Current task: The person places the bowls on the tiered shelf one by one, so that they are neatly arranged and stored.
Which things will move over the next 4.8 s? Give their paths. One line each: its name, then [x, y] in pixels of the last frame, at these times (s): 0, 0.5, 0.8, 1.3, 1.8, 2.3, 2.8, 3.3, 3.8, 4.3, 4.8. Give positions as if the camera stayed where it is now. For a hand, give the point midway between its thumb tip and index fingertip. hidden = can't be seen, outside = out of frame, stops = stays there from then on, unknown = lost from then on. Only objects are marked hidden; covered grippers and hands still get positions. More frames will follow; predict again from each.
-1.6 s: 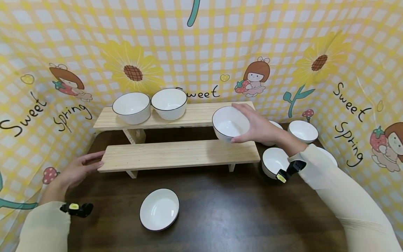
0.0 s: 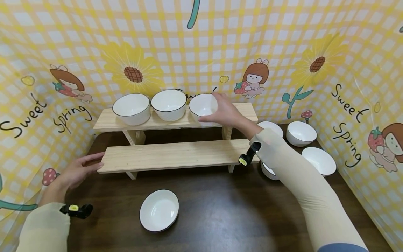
right hand: [199, 105] [196, 102] [196, 101] [196, 100] [196, 100] [197, 101] [202, 104] [207, 115] [212, 132] [210, 154] [200, 172]

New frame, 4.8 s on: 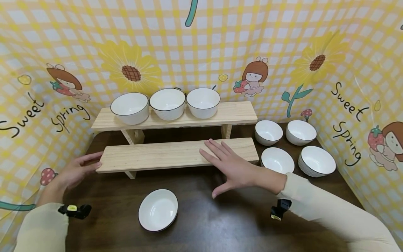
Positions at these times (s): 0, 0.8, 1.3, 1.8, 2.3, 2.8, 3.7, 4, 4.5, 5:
white bowl with dark rim: [158, 210] [158, 210] [158, 210] [158, 210] [158, 210] [158, 211] [158, 209] [160, 204] [175, 195] [193, 189]
right hand: [199, 172] [177, 192] [160, 202] [150, 211] [151, 210] [151, 209] [151, 207] [154, 202] [168, 194] [186, 187]

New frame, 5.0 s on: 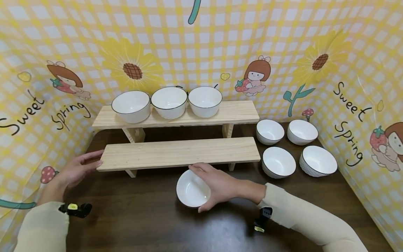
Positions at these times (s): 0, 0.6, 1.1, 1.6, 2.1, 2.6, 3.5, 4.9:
white bowl with dark rim: [194, 188] [222, 174] [237, 156] [244, 134] [243, 117] [242, 108] [240, 103] [238, 102]
right hand: [187, 186] [214, 171] [228, 154] [235, 132] [235, 114] [235, 104] [232, 98] [230, 95]

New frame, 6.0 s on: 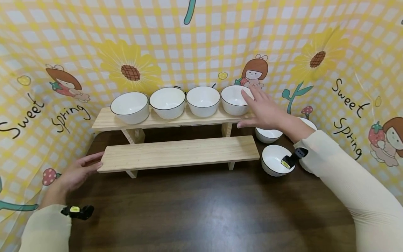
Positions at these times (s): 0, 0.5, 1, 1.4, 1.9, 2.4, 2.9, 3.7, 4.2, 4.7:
right hand: [233, 108] [243, 121] unknown

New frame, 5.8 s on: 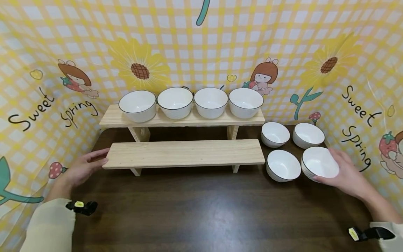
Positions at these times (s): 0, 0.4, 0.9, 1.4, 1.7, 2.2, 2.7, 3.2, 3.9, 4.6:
white bowl with dark rim: [320, 165] [318, 159] [308, 155] [282, 152] [266, 151] [243, 153] [223, 153] [200, 153] [174, 156] [155, 155]
right hand: [313, 161] [311, 157] [300, 154] [274, 150] [259, 150] [236, 151] [217, 151] [195, 150] [170, 154] [151, 152]

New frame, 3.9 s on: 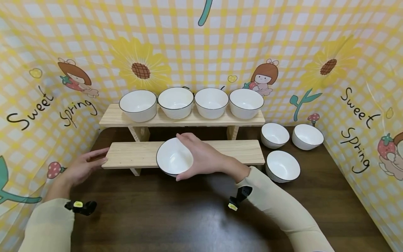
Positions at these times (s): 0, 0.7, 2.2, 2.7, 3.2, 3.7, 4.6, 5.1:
white bowl with dark rim: [175, 157] [155, 155] [131, 150] stops
right hand: [170, 154] [151, 152] [127, 148] [125, 147] [126, 147] [129, 147] [150, 161] unknown

